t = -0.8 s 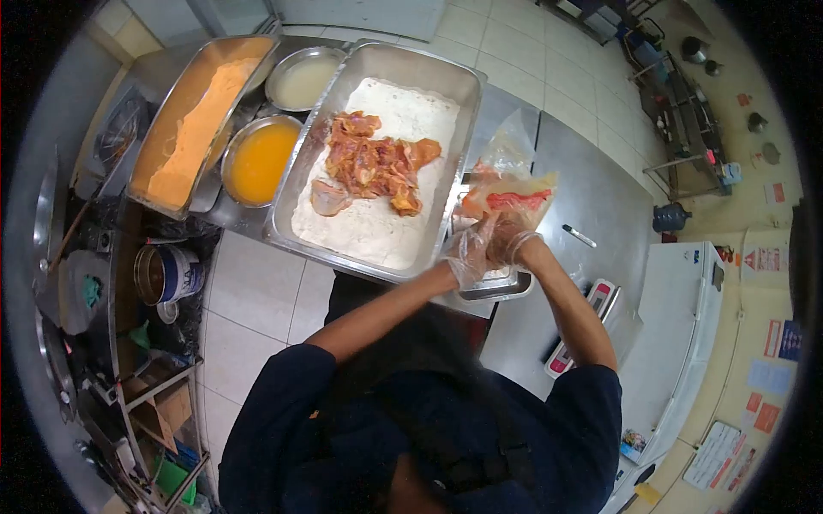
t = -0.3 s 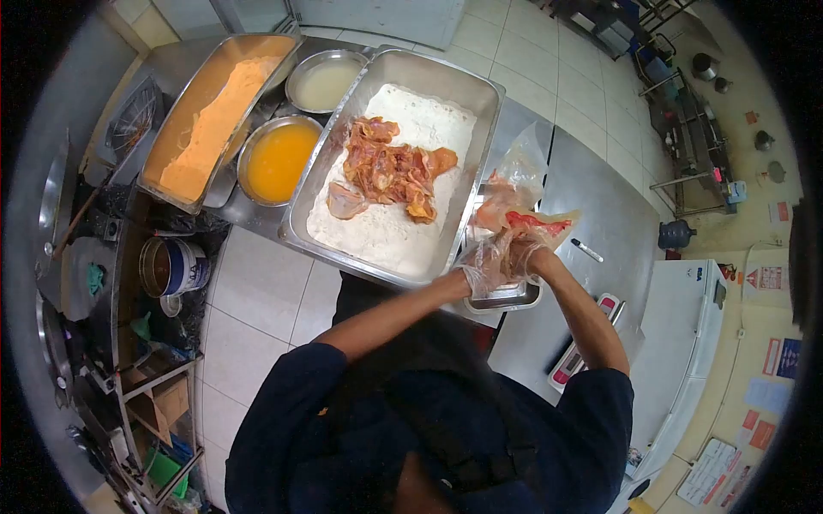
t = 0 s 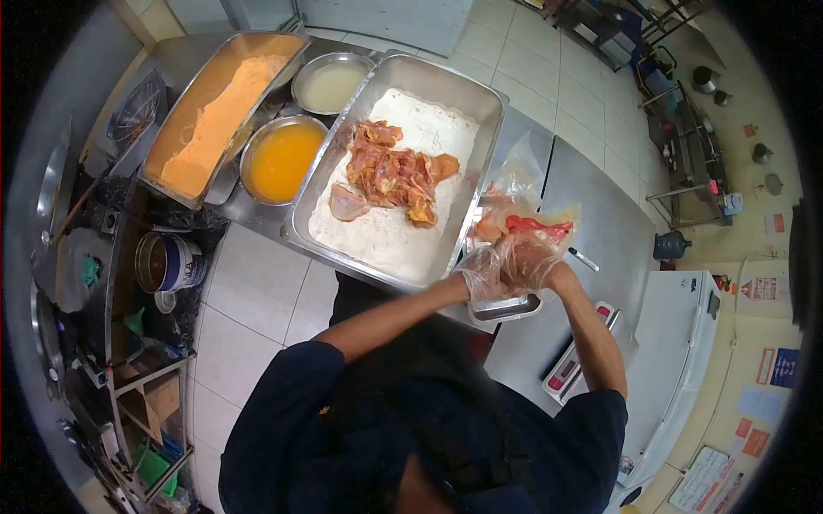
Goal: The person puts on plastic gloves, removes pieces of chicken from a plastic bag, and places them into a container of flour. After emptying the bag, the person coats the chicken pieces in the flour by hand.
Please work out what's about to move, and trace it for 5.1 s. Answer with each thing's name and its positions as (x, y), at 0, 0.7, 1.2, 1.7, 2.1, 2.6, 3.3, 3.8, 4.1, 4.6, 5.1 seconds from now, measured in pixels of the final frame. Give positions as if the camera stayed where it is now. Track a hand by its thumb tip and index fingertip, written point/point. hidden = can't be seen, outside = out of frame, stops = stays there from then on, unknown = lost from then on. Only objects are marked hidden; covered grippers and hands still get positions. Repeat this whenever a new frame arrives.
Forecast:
clear plastic chicken bag with red label: (527, 242) (521, 261) (509, 256) (511, 258) (515, 254) (530, 250) (522, 253) (524, 267) (523, 264) (514, 273) (511, 267)
handful of raw chicken pieces: (521, 261) (557, 217) (458, 168) (450, 163) (384, 228) stops
small raw chicken piece: hidden hidden hidden hidden hidden hidden hidden hidden hidden (538, 230) (380, 137)
left hand: (528, 289)/(525, 236) (532, 280)/(537, 241) (525, 282)/(520, 242) (523, 289)/(522, 243) (522, 286)/(522, 252) (523, 289)/(521, 234) (509, 290)/(515, 233) (515, 299)/(518, 239) (508, 297)/(516, 234) (517, 283)/(517, 230) (517, 285)/(513, 231)
right hand: (512, 270)/(512, 264) (560, 227)/(553, 202) (491, 154)/(468, 136) (469, 154)/(453, 145) (481, 172)/(474, 169) (511, 254)/(506, 248) (512, 260)/(507, 248) (519, 244)/(508, 240) (509, 262)/(509, 249) (545, 231)/(551, 225) (537, 250)/(531, 242)

